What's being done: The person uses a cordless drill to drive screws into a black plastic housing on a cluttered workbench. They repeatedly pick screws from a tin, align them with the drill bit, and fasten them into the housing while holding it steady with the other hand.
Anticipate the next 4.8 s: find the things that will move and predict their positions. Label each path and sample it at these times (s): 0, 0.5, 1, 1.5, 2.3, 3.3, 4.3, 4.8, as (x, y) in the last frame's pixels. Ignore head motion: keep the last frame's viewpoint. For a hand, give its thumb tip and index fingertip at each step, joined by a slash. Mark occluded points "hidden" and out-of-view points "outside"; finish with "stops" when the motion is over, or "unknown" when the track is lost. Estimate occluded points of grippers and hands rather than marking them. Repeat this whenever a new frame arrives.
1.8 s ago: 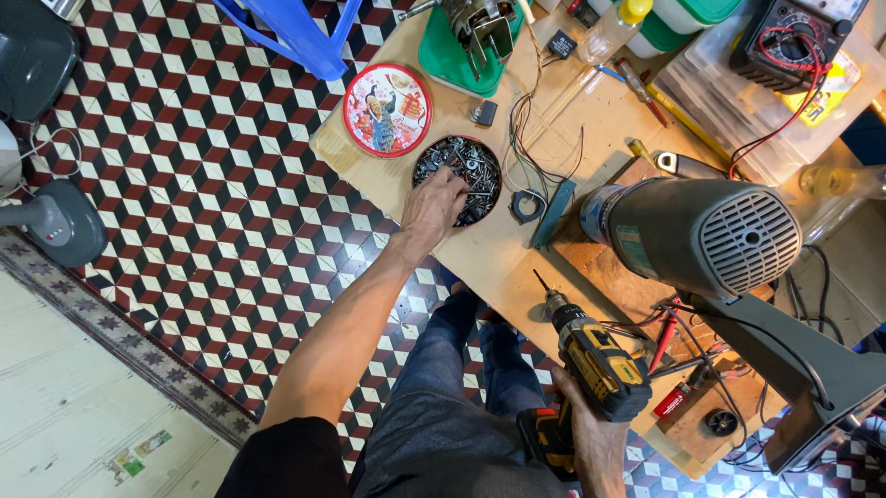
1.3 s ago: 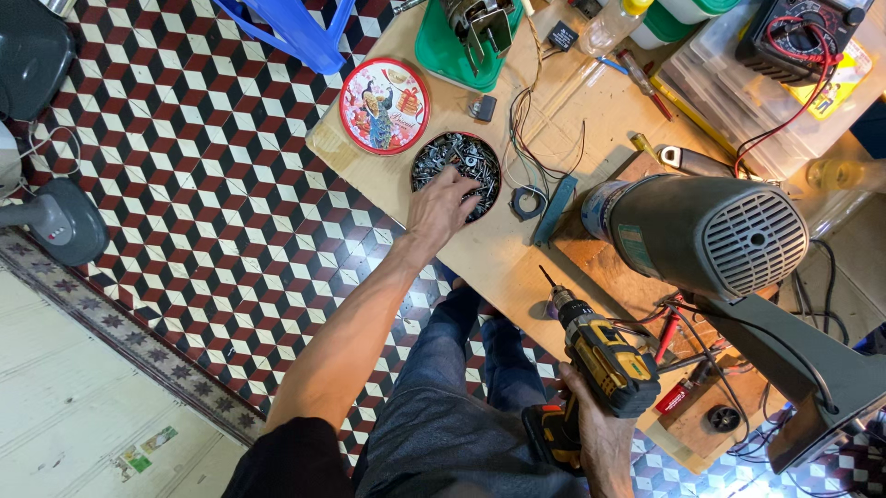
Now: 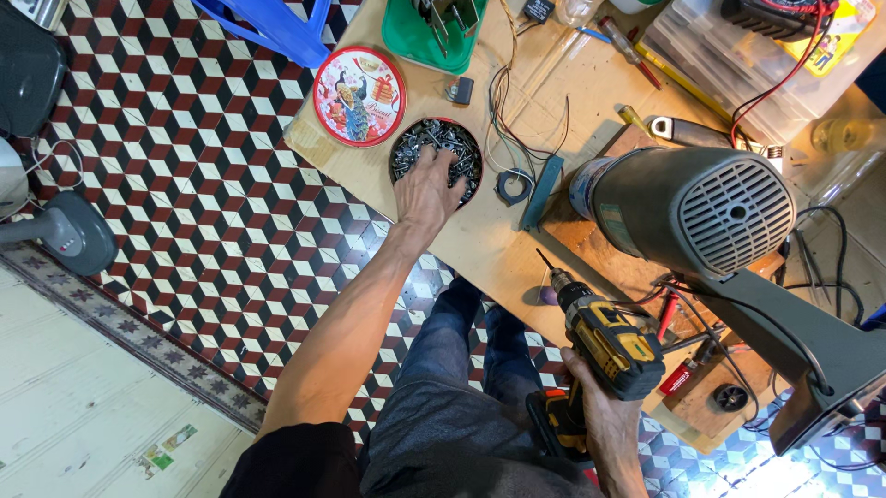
yellow and black cordless drill: (609, 344) (611, 347) (591, 347) (591, 347) (610, 356) (544, 367) (506, 343) (497, 339)
left hand: (461, 183)/(451, 161) (457, 190)/(444, 166) (472, 169)/(460, 155) (469, 148)/(458, 142) (431, 177)/(435, 157) (450, 151)/(449, 131) (429, 158)/(453, 125) (418, 163)/(426, 149)
right hand: (565, 353)/(572, 346) (565, 359)/(574, 344) (549, 357)/(552, 342) (548, 359)/(550, 343) (563, 371)/(567, 365) (497, 373)/(500, 370) (461, 347)/(470, 334) (452, 340)/(462, 330)

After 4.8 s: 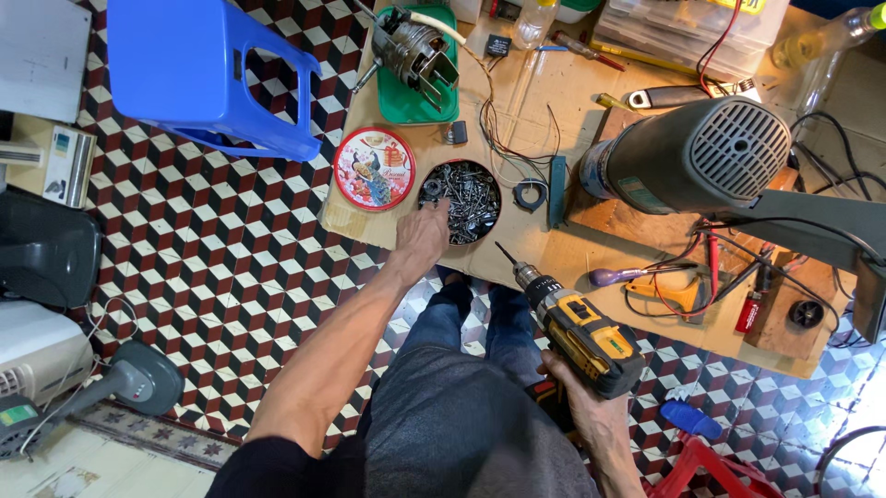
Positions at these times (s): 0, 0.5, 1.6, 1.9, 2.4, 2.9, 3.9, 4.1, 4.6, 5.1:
yellow and black cordless drill: (587, 339) (595, 340) (572, 341) (572, 341) (571, 344) (568, 341) (734, 454) outside outside outside
small silver screw: hidden hidden hidden hidden hidden hidden (608, 269) (684, 288) (789, 350) (848, 348)
left hand: (442, 221)/(443, 206) (467, 235)/(459, 203) (457, 237)/(456, 229) (460, 242)/(455, 220) (465, 202)/(455, 194) (442, 238)/(444, 226) (594, 249)/(594, 275) (685, 265)/(684, 285) (783, 335)/(782, 349) (842, 329)/(840, 346)
right hand: (549, 356)/(552, 344) (552, 354)/(554, 344) (535, 358)/(539, 346) (536, 360)/(538, 348) (536, 361)/(537, 353) (531, 359)/(534, 350) (678, 451)/(666, 409) outside/(746, 465) outside outside

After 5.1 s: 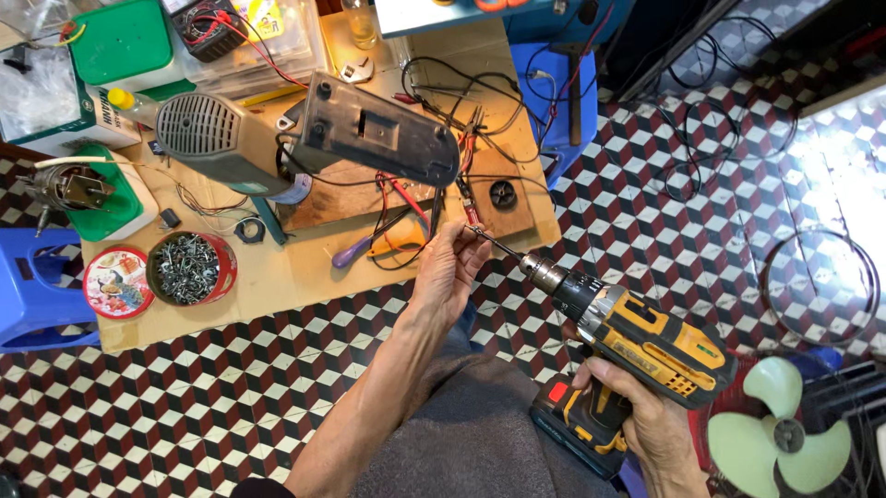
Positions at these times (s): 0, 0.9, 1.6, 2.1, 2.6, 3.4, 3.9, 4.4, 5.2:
yellow and black cordless drill: (644, 344) (632, 214) (620, 183) (623, 180) (620, 170) (627, 132) (620, 115) stops
small silver screw: (473, 230) (473, 185) (465, 181) stops
left hand: (455, 218)/(467, 231) (479, 197)/(471, 193) (473, 198)/(462, 201) (472, 199)/(461, 201) (468, 198)/(461, 202) (474, 186)/(461, 176) (473, 181)/(462, 173) stops
right hand: (599, 361)/(597, 339) (629, 252)/(615, 229) (618, 223)/(607, 206) (621, 221)/(604, 207) (616, 214)/(597, 179) (620, 178)/(612, 162) (602, 167)/(594, 154) (607, 162)/(598, 151) (611, 170)/(602, 150)

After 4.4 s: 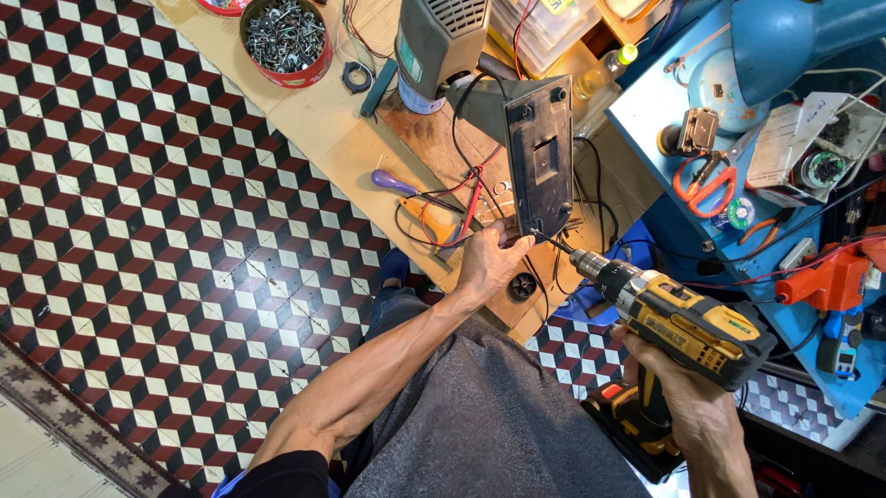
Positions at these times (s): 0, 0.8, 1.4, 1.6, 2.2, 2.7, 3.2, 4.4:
yellow and black cordless drill: (684, 326) (682, 327) (677, 325) (676, 326) (665, 329) (671, 323) (664, 330) (732, 380)
left hand: (532, 239)/(529, 223) (534, 238)/(532, 225) (533, 240)/(531, 226) (532, 240)/(530, 226) (529, 240)/(525, 228) (525, 241)/(519, 229) (525, 238)/(504, 214) (538, 216)/(544, 199)
right hand: (633, 344)/(633, 330) (631, 351)/(639, 333) (627, 351)/(637, 334) (631, 350)/(639, 329) (627, 347)/(634, 322) (625, 341)/(632, 333) (616, 345)/(622, 335) (678, 383)/(673, 363)

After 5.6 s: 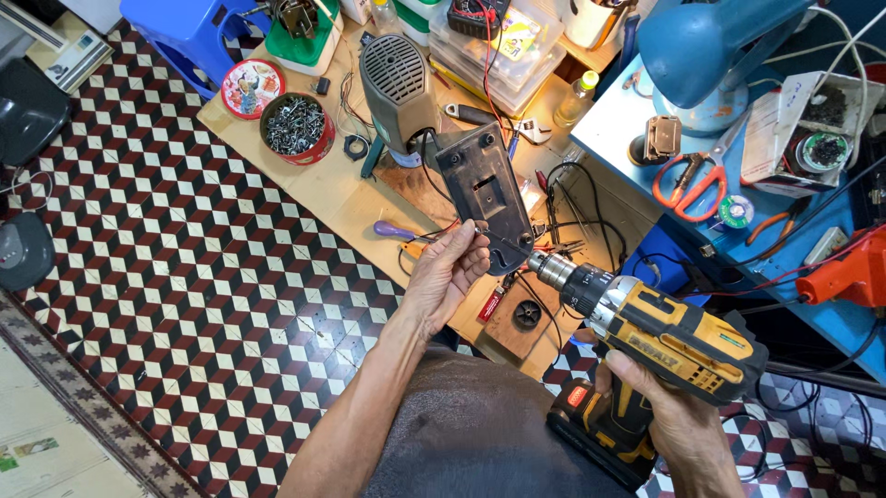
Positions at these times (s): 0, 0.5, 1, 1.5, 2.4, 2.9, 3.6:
yellow and black cordless drill: (662, 339) (664, 336) (663, 359) (655, 334) (640, 288) stops
small silver screw: (479, 230) (484, 229) (496, 234) (501, 216) (501, 214) (490, 215) (489, 211)
left hand: (463, 228)/(481, 228) (469, 224)/(480, 230) (487, 224)/(493, 239) (500, 231)/(514, 223) (500, 232)/(510, 220) (492, 239)/(461, 227) (490, 224)/(487, 223)
right hand: (614, 354)/(608, 329) (616, 351)/(612, 321) (609, 377)/(619, 354) (604, 350)/(607, 339) (593, 317)/(599, 280) (593, 312)/(600, 277) (589, 313)/(595, 299)

